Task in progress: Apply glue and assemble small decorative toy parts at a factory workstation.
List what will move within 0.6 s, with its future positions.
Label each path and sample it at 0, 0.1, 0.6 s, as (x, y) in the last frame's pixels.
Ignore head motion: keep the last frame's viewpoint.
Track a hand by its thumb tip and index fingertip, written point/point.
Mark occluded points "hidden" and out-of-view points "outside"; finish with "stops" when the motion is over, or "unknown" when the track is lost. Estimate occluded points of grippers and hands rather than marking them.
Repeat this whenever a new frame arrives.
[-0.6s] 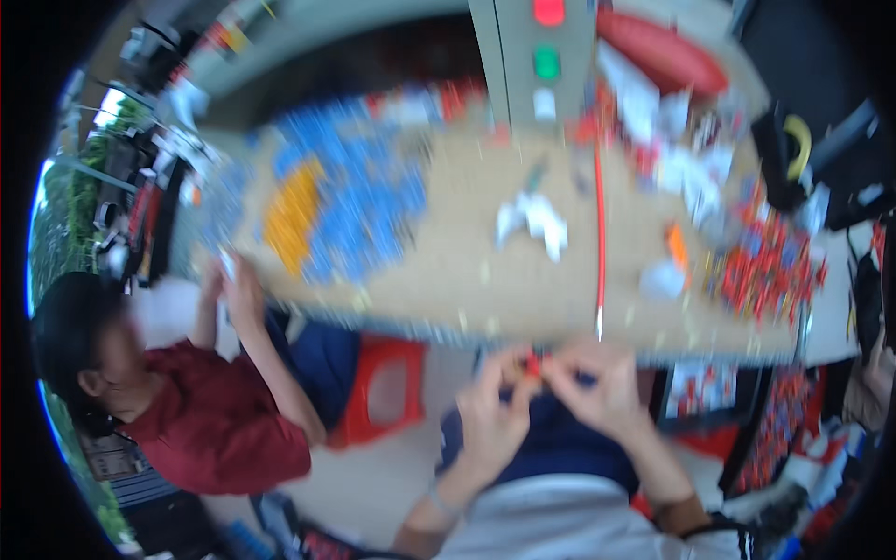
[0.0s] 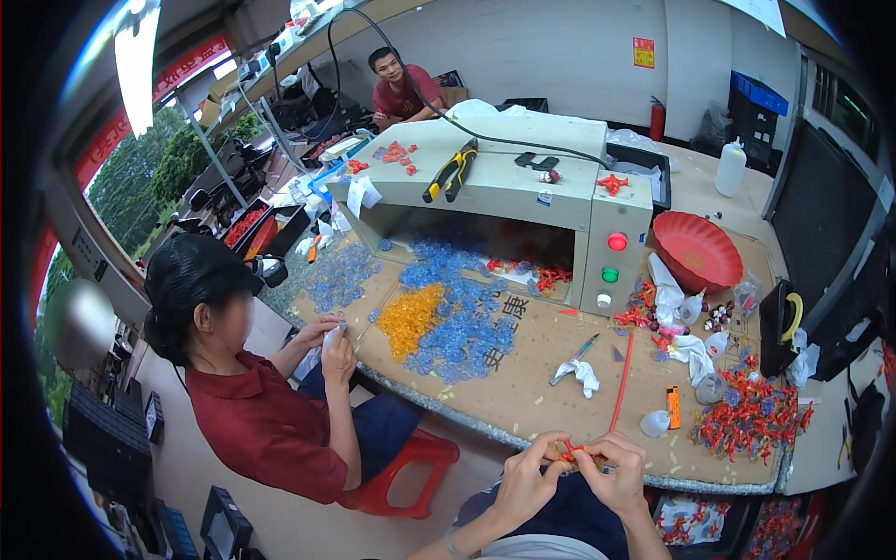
small red toy figure: (568, 452) (571, 448) (598, 446)
left hand: (565, 460)/(564, 435) (565, 457)/(566, 432) (593, 454)/(595, 431)
right hand: (581, 455)/(588, 454) (582, 453)/(590, 452) (610, 448)/(618, 449)

